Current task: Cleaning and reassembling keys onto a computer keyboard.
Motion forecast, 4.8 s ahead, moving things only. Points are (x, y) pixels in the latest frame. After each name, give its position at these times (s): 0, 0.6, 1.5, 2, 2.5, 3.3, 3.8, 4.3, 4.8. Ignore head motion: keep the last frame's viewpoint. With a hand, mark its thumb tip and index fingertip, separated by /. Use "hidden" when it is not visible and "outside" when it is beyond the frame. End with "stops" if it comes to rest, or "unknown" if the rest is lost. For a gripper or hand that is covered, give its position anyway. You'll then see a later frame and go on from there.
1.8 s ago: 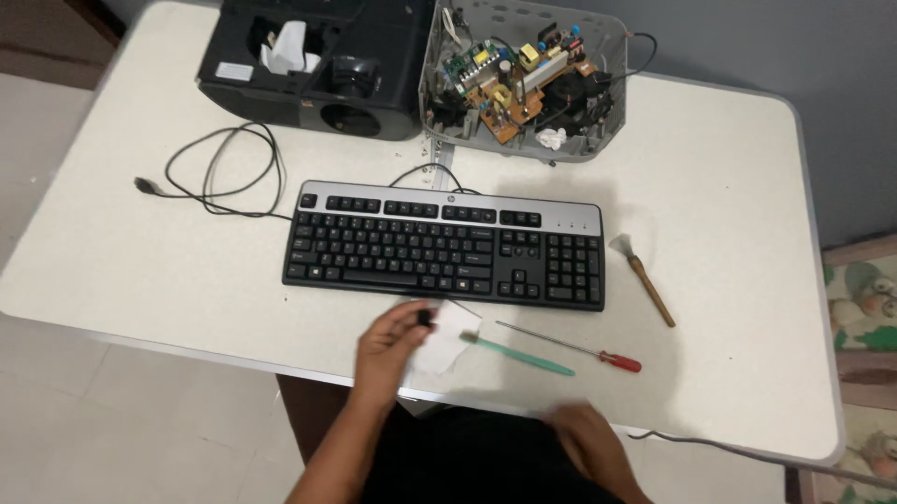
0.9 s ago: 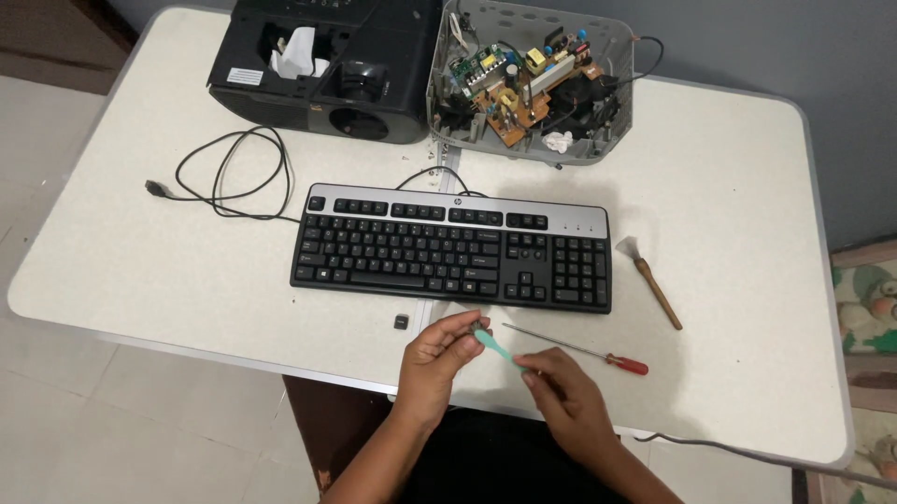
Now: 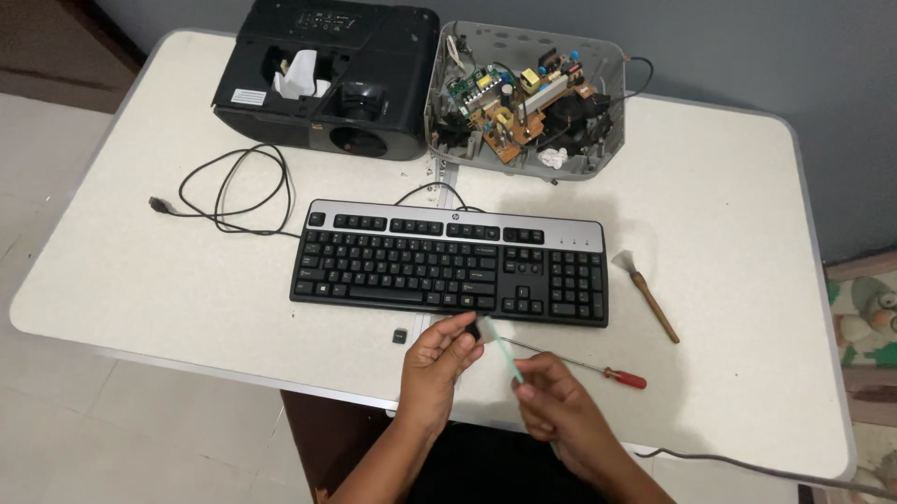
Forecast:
black keycap: (474, 329) (474, 333) (478, 336) (482, 336) (480, 336) (503, 342) (502, 340) (535, 293) (526, 257)
left hand: (470, 339)/(471, 318) (464, 335)/(475, 317) (466, 330)/(482, 322) (477, 343)/(480, 324) (487, 351)/(480, 329) (502, 357)/(499, 326) stops
right hand: (522, 390)/(521, 371) (530, 386)/(530, 370) (539, 380)/(526, 362) (539, 381)/(525, 367) (525, 384)/(513, 365) (514, 353)/(512, 335) (514, 351)/(506, 328) (532, 301)/(532, 285) (528, 265)/(525, 250)

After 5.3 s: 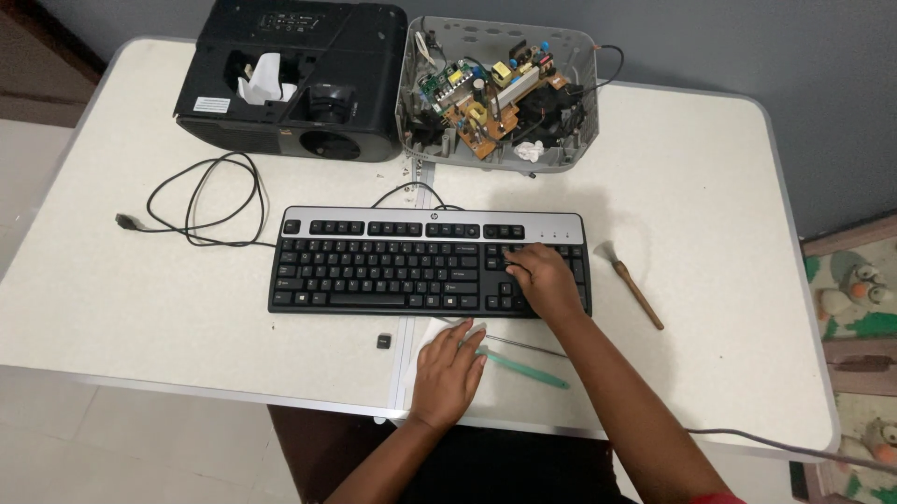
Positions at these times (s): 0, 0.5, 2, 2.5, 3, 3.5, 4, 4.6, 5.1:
black keycap: (384, 342) (384, 342) (384, 342) (384, 342) (391, 331) (435, 339) (438, 328) stops
green toothbrush: (520, 367) (520, 367) (520, 367) (520, 367) (507, 361) (500, 352) (497, 362) (493, 363) (488, 366)
left hand: (483, 358)/(483, 334) (481, 339)/(486, 310) (489, 297)/(498, 264) (397, 349)/(382, 317) (393, 339)/(392, 320) (432, 349)/(429, 330) (438, 340)/(433, 319) (429, 330)/(433, 313) (438, 332)/(437, 315)
right hand: (509, 270)/(506, 252) (515, 282)/(504, 255) (516, 282)/(502, 257) (531, 307)/(511, 273) (516, 372)/(511, 356) (512, 378)/(499, 353) (507, 383)/(495, 356) (500, 381)/(488, 358) (501, 377)/(490, 353)

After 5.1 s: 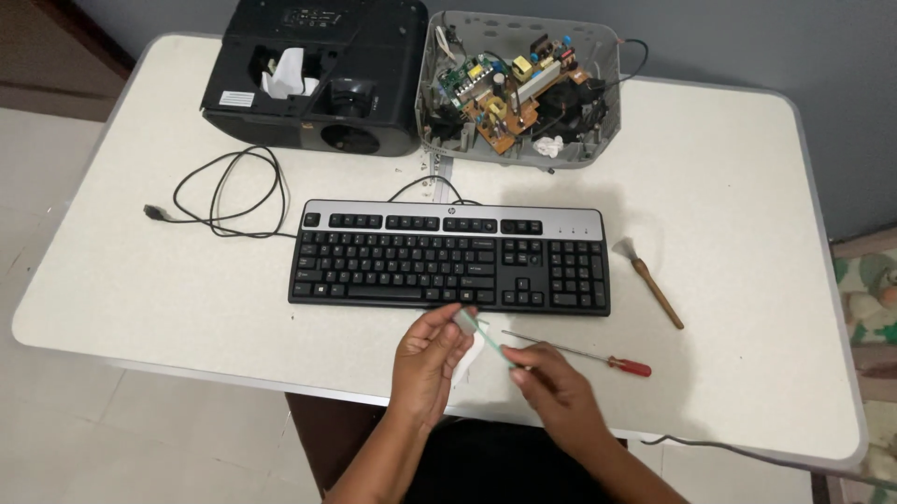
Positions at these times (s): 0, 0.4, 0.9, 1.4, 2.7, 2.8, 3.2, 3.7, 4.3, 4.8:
black keycap: (460, 322) (465, 325) (480, 321) (482, 328) (538, 251) stops
green toothbrush: (507, 361) (535, 343) (516, 366) (533, 365) (543, 359) stops
left hand: (457, 327)/(456, 310) (463, 332)/(462, 314) (482, 335)/(479, 312) (490, 338)/(482, 316) (480, 330)/(485, 304) stops
right hand: (520, 373)/(509, 349) (534, 368)/(526, 345) (532, 382)/(523, 362) (538, 373)/(524, 353) (537, 263)/(538, 249) (536, 263)/(536, 250) (537, 260)/(534, 248) (537, 265)/(534, 253) (536, 265)/(533, 255) (546, 287)/(536, 256)

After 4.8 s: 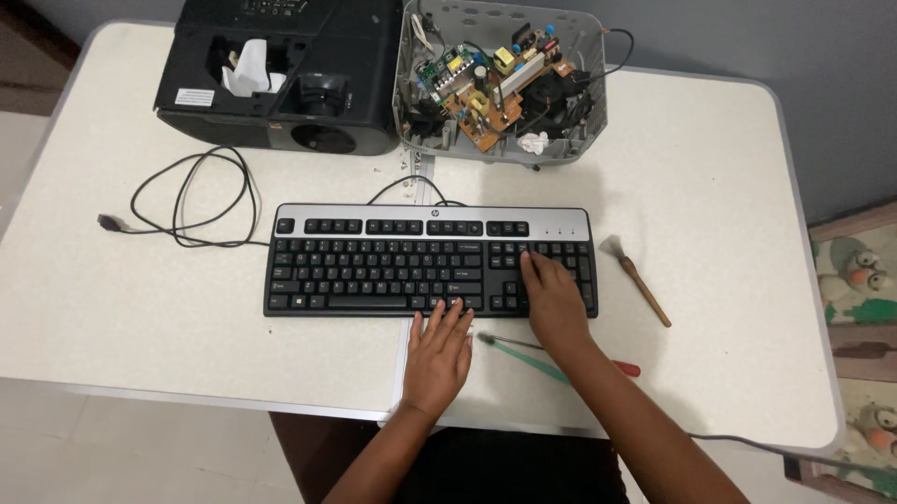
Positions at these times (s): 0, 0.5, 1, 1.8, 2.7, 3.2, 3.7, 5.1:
black keycap: (510, 288) (510, 288) (510, 288) (510, 288) hidden hidden hidden (350, 347)
red-handled screwdriver: (610, 364) (610, 364) (610, 364) (576, 411) (649, 465) (609, 428) (589, 386) (592, 466)
left hand: (467, 338)/(473, 312) (469, 337)/(474, 312) (468, 339)/(474, 313) (467, 339)/(473, 315) (512, 312)/(511, 280) (507, 312)/(512, 279) (506, 313)/(520, 285) (358, 353)/(361, 342)
right hand: (535, 286)/(524, 254) (527, 287)/(522, 254) (537, 287)/(523, 254) (558, 352)/(547, 344) (577, 322)/(555, 312) (572, 316)/(557, 308) (567, 326)/(550, 311) (566, 351)/(549, 338)

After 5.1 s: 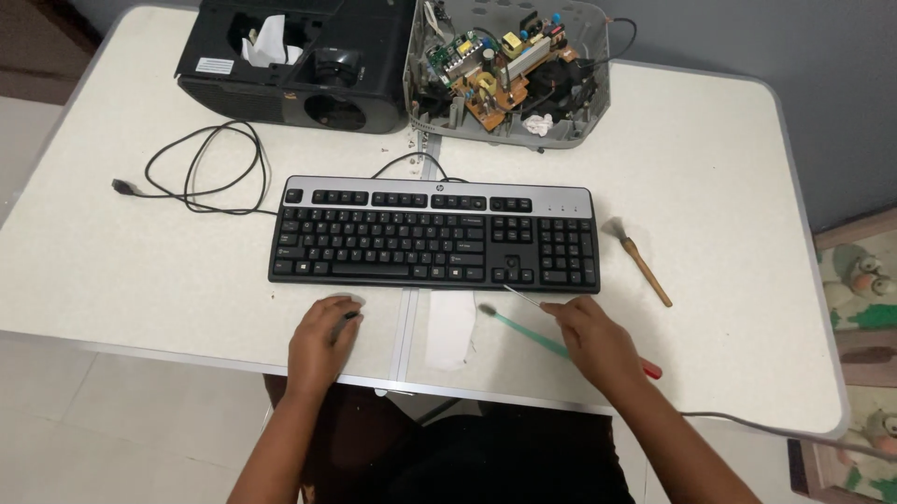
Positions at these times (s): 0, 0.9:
red-handled screwdriver: (583, 330) (587, 287)
left hand: (357, 321)/(360, 309) (492, 286)/(497, 265)
right hand: (565, 324)/(548, 312) (555, 287)/(548, 294)

